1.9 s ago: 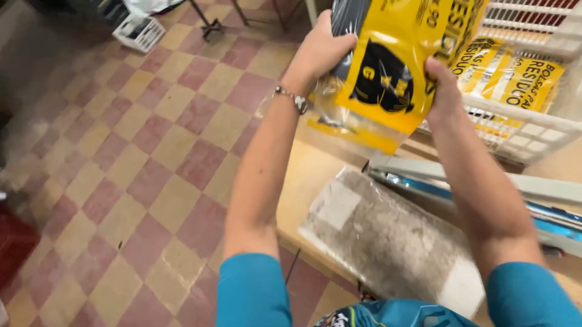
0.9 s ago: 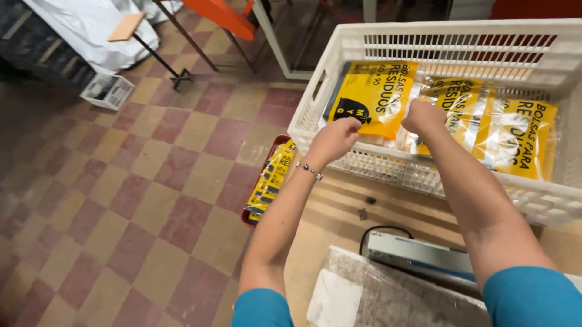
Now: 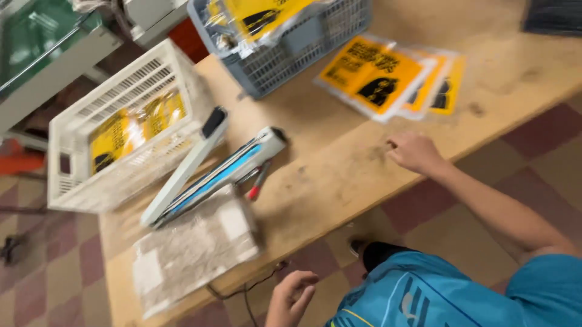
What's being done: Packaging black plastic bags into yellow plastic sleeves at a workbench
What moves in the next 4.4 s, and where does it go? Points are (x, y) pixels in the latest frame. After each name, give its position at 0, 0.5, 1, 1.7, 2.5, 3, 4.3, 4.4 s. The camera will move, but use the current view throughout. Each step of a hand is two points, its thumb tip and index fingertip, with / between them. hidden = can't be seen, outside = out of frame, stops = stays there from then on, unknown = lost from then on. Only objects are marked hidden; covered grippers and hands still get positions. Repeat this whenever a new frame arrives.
folded black plastic bags: hidden outside outside (496, 92) (507, 84) (486, 89) (490, 83) (491, 82)
yellow printed plastic sleeve: (373, 75) (373, 75) (373, 75) (364, 74) (391, 67) (383, 78) (390, 69) (388, 71)
left hand: (313, 286)/(316, 280) (412, 173)/(413, 170) (429, 119)/(431, 116) (381, 103)/(381, 106) (408, 97)/(409, 93) (410, 99)/(408, 98) (421, 87)/(416, 91) (414, 88)/(413, 94)
right hand: (391, 151)/(387, 143) (566, 33)/(581, 11) outside (501, 98)/(509, 73) (534, 73)/(519, 70) (513, 84)/(509, 80) (520, 78)/(512, 75) (520, 78)/(513, 76)

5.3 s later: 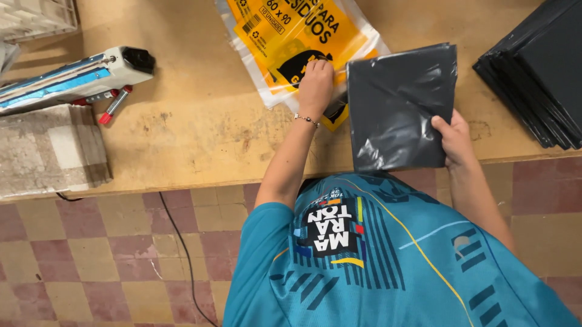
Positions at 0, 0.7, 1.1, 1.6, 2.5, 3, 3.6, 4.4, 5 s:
folded black plastic bags: (400, 109) (371, 108) (365, 104) (337, 117) (348, 117) (335, 120) hidden hidden hidden
yellow printed plastic sleeve: (305, 38) (302, 33) (300, 30) (290, 33) (304, 36) (294, 37) (335, 102) (196, 127) (205, 126)
folded black plastic bags: hidden hidden hidden hidden hidden hidden hidden outside (425, 107)
left hand: (329, 72)/(328, 72) (344, 73)/(331, 64) (320, 81)/(306, 66) (313, 71)/(315, 72) (332, 74)/(328, 76) (284, 107)/(276, 104) (319, 168)/(304, 150) (207, 140)/(212, 144) (300, 81)/(300, 77)
right hand: (433, 117)/(433, 103) (397, 114)/(397, 101) (391, 111)/(394, 104) (356, 118)/(353, 102) (368, 120)/(366, 105) (348, 56)/(356, 52) (360, 122)/(363, 132) (557, 109)/(567, 90) (401, 135)/(399, 135)

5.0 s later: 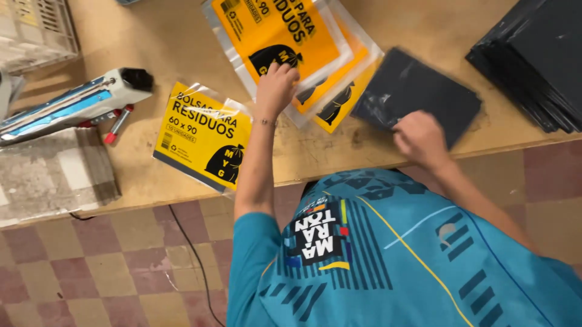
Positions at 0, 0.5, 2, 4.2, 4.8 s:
folded black plastic bags: (418, 100) (398, 114) (340, 119) hidden hidden
yellow printed plastic sleeve: (277, 36) (279, 30) (299, 40) (206, 128) (206, 137)
left hand: (294, 84)/(293, 81) (288, 72)/(286, 74) (320, 91)/(318, 91) (232, 151)/(229, 148) (287, 105)/(289, 103)
right hand: (398, 130)/(396, 130) (418, 112)/(444, 86) (364, 70)/(374, 61) (523, 66)/(526, 61) (450, 122)/(439, 109)

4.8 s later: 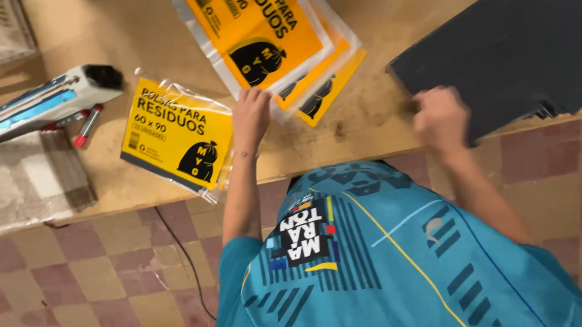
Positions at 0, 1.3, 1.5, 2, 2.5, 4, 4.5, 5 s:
folded black plastic bags: (459, 77) (381, 98) (374, 96) (395, 99) (364, 93) hidden hidden hidden
yellow printed plastic sleeve: (255, 32) (286, 37) (280, 36) (277, 34) (273, 34) (319, 101) (147, 121) (181, 134)
left hand: (265, 100)/(268, 98) (304, 75)/(308, 77) (308, 70)/(308, 71) (313, 81)/(305, 77) (308, 70)/(304, 70) (306, 141)/(309, 124) (153, 167)/(157, 156) (244, 145)/(225, 138)
right hand: (428, 113)/(417, 100) (418, 99)/(415, 90) (403, 98)/(405, 96) (427, 104)/(430, 100) (394, 96)/(396, 94) (352, 136)/(351, 141) unknown

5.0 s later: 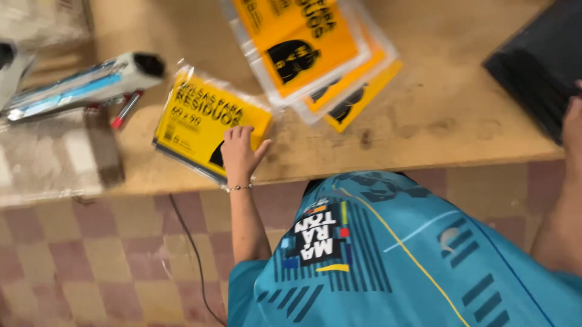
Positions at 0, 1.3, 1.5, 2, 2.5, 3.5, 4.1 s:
yellow printed plastic sleeve: (211, 123) (220, 131) stops
folded black plastic bags: hidden (432, 122) (425, 123) (431, 122) (408, 98) (353, 117) (353, 117)
yellow printed plastic sleeve: (293, 38) (301, 26) (311, 9) (316, 30) (312, 32) (316, 32) (299, 41)
left hand: (268, 139)/(251, 131) (300, 72)/(301, 73) (306, 60)/(309, 66) (340, 72)/(327, 73) (347, 68)/(334, 72) (333, 91)/(332, 86) (298, 115)/(295, 110)

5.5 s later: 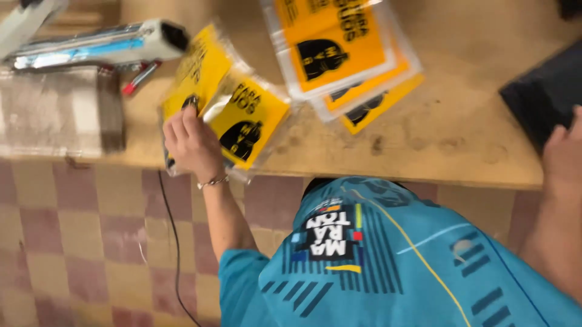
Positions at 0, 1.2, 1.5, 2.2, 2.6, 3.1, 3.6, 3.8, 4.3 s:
yellow printed plastic sleeve: (198, 86) (212, 105) stops
folded black plastic bags: (555, 95) (435, 130) (427, 129) (431, 133) (428, 138) (428, 127) (380, 93) (362, 64) (421, 119)
yellow printed plastic sleeve: (329, 32) (329, 32) (329, 32) (325, 32) (326, 27) (332, 30) outside outside (304, 30)
left hand: (188, 113)/(193, 109) (394, 123)/(414, 103) (394, 122)/(405, 93) (334, 87)/(334, 71) (333, 62)/(332, 68) (348, 66)/(337, 69) outside outside (345, 77)/(341, 73)
right hand: (564, 127)/(578, 107) (383, 129)/(401, 100) (447, 144)/(475, 119) (458, 136)/(463, 135) (457, 141)/(456, 140) (462, 132)/(456, 125) (410, 95)/(410, 85) (388, 67)/(387, 60) (454, 123)/(456, 118)

